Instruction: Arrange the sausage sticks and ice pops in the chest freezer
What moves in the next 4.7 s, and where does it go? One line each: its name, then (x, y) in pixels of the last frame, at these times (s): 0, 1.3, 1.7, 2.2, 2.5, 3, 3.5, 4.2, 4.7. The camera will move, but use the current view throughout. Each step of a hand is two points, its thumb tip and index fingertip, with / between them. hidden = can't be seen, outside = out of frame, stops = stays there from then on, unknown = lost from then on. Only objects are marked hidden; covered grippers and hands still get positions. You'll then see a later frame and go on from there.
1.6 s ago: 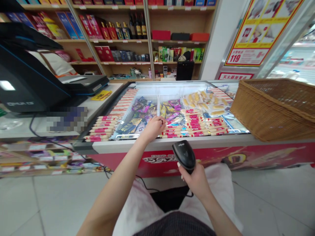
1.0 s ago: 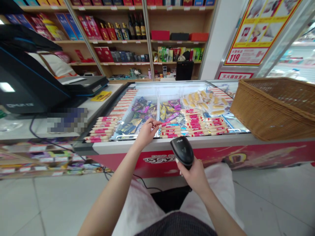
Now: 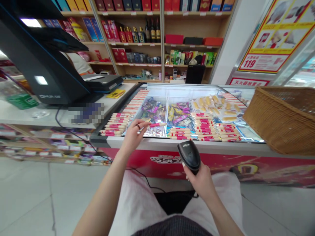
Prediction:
black handheld barcode scanner: (190, 156) (193, 156) (193, 155) (190, 149) (190, 151) (187, 155) (192, 156) (194, 155) (191, 151)
sausage stick with red label: (153, 125) (138, 134) stops
sausage stick with red label: hidden (183, 130) (183, 129) (178, 126) (178, 125) (129, 132) (137, 133) stops
left hand: (147, 127)/(150, 124) (173, 127)/(176, 125) (174, 128)/(177, 128) (172, 127)/(175, 125) (170, 126)/(172, 124) (128, 133)/(131, 131) (164, 131)/(168, 129) (176, 130)/(177, 133) (174, 129)/(176, 130)
right hand: (185, 164)/(186, 164) (189, 166)/(189, 166) (189, 163)/(189, 163) (185, 158)/(185, 159) (186, 160)/(186, 161) (182, 163)/(183, 161) (187, 164)/(187, 162) (189, 164)/(190, 165) (187, 160)/(187, 157)

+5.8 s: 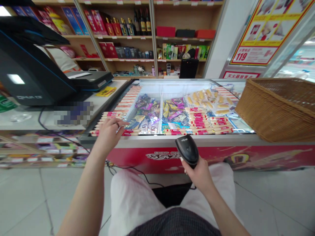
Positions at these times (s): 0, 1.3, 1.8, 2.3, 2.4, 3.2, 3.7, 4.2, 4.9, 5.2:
black handheld barcode scanner: (188, 151) (185, 147) (185, 147) (187, 152) (188, 152) (192, 151) (185, 147) (189, 150) (198, 153) (209, 151)
sausage stick with red label: (175, 131) (172, 125) (171, 125) (133, 128) (128, 128) (130, 129) (130, 129) hidden hidden hidden
sausage stick with red label: hidden hidden hidden (176, 133) (176, 133) (177, 132) (173, 127) (154, 122) (131, 124) (131, 124)
left hand: (126, 126)/(129, 126) (167, 126)/(169, 126) (166, 126)/(169, 126) unknown
right hand: (183, 159)/(184, 159) (183, 157)/(183, 152) (182, 157)/(183, 151) (184, 161)/(185, 159) (184, 161)/(185, 160) (187, 160)/(188, 159) (182, 157)/(182, 156) (184, 159)/(186, 160) (193, 161)/(194, 162) (203, 159)/(203, 160)

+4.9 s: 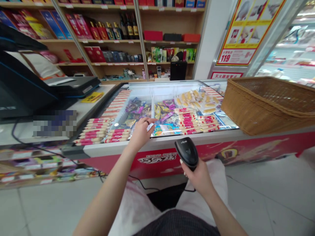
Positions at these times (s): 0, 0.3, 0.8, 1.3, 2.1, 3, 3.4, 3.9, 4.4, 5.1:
black handheld barcode scanner: (187, 153) (197, 150) (192, 147) (178, 144) (179, 152) (190, 151) (190, 151) (180, 148) (175, 148) (176, 148)
sausage stick with red label: (185, 110) (183, 109) (178, 114) (168, 121) (123, 124) hidden hidden hidden hidden hidden
sausage stick with red label: hidden hidden hidden hidden (182, 110) (183, 110) (181, 111) (164, 123) (164, 126) (165, 126)
left hand: (153, 125)/(156, 121) (178, 114)/(178, 111) (171, 117)/(173, 116) (162, 122)/(164, 121) (120, 125)/(124, 123) (176, 112)/(177, 110) (177, 110)/(176, 107) (158, 126)/(159, 125) (160, 128)/(161, 125) (159, 127)/(162, 125)
right hand: (182, 161)/(184, 163) (192, 159)/(193, 159) (187, 156)/(188, 157) (176, 154)/(176, 151) (176, 161)/(177, 162) (185, 159)/(186, 160) (186, 159)/(187, 162) (177, 158)/(178, 157) (172, 157)/(173, 155) (172, 157)/(172, 156)

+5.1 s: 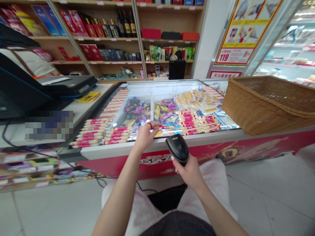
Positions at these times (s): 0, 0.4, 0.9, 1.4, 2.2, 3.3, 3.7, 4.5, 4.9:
black handheld barcode scanner: (178, 149) (180, 151) (179, 152) (192, 151) (183, 150) (181, 153) (179, 154) (189, 152) (191, 153)
sausage stick with red label: (166, 127) (142, 121) (123, 123) hidden hidden hidden hidden hidden hidden
sausage stick with red label: hidden hidden (186, 112) (185, 112) (167, 122) (131, 119) (124, 122) hidden hidden
left hand: (159, 128)/(162, 126) (139, 123)/(142, 121) (122, 123)/(125, 127) (177, 110)/(179, 108) (161, 121)/(163, 122) (125, 119)/(130, 117) (123, 122)/(128, 121) (173, 114)/(174, 110) (185, 111)/(183, 108)
right hand: (173, 158)/(174, 158) (175, 160)/(176, 160) (175, 162)/(176, 162) (186, 160)/(188, 162) (178, 159)/(179, 159) (176, 162)/(176, 162) (174, 164)/(175, 163) (185, 161)/(185, 162) (187, 162)/(187, 161)

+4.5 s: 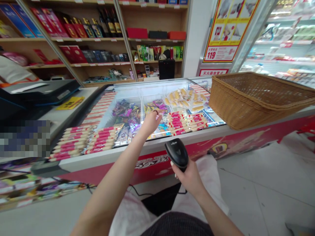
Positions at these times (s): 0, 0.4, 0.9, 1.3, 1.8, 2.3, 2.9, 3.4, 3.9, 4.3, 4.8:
black handheld barcode scanner: (177, 153) (179, 154) (173, 155) (167, 153) (163, 149) (165, 154) (165, 157) (172, 155) (174, 155) (169, 155) (164, 152)
sausage stick with red label: (175, 114) (175, 114) (160, 119) (148, 122) (151, 128) (134, 124) (105, 127) hidden hidden hidden hidden
sausage stick with red label: hidden hidden hidden hidden hidden hidden hidden (172, 117) (166, 116) (149, 128) (146, 129)
left hand: (160, 116)/(162, 112) (173, 112)/(171, 109) (155, 121)/(156, 118) (147, 129)/(148, 123) (147, 131)/(149, 126) (132, 127)/(133, 123) (98, 125)/(106, 127) (157, 118)/(160, 118) (159, 116)/(162, 116) (145, 129)/(148, 126) (141, 126)/(143, 129)
right hand: (172, 164)/(174, 164) (174, 164)/(175, 163) (169, 164)/(170, 165) (163, 163)/(164, 163) (159, 159)/(161, 160) (159, 165)/(162, 164) (159, 168)/(161, 167) (167, 166)/(168, 165) (169, 165)/(171, 164) (164, 165)/(165, 165) (160, 162)/(161, 161)

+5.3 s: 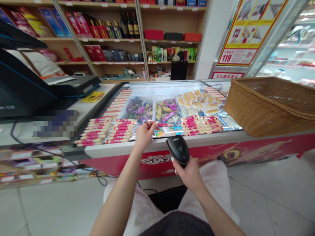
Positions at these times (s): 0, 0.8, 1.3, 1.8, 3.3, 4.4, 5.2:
black handheld barcode scanner: (178, 150) (181, 154) (184, 155) (183, 155) (178, 147) (177, 155) (181, 156)
sausage stick with red label: (163, 125) (122, 120) (124, 117) (128, 117) (128, 117) hidden hidden
sausage stick with red label: hidden hidden hidden (190, 118) (168, 125) (111, 132) (120, 128)
left hand: (158, 122)/(158, 125) (112, 122)/(118, 120) (118, 120)/(121, 123) (159, 121)/(162, 117) (162, 127)/(165, 125) (105, 137)/(112, 134) (115, 134)/(120, 131)
right hand: (173, 160)/(174, 160) (175, 163)/(176, 166) (178, 164)/(179, 165) (179, 164)/(179, 164) (174, 157)/(175, 156) (172, 164)/(173, 165) (175, 165)/(176, 165)

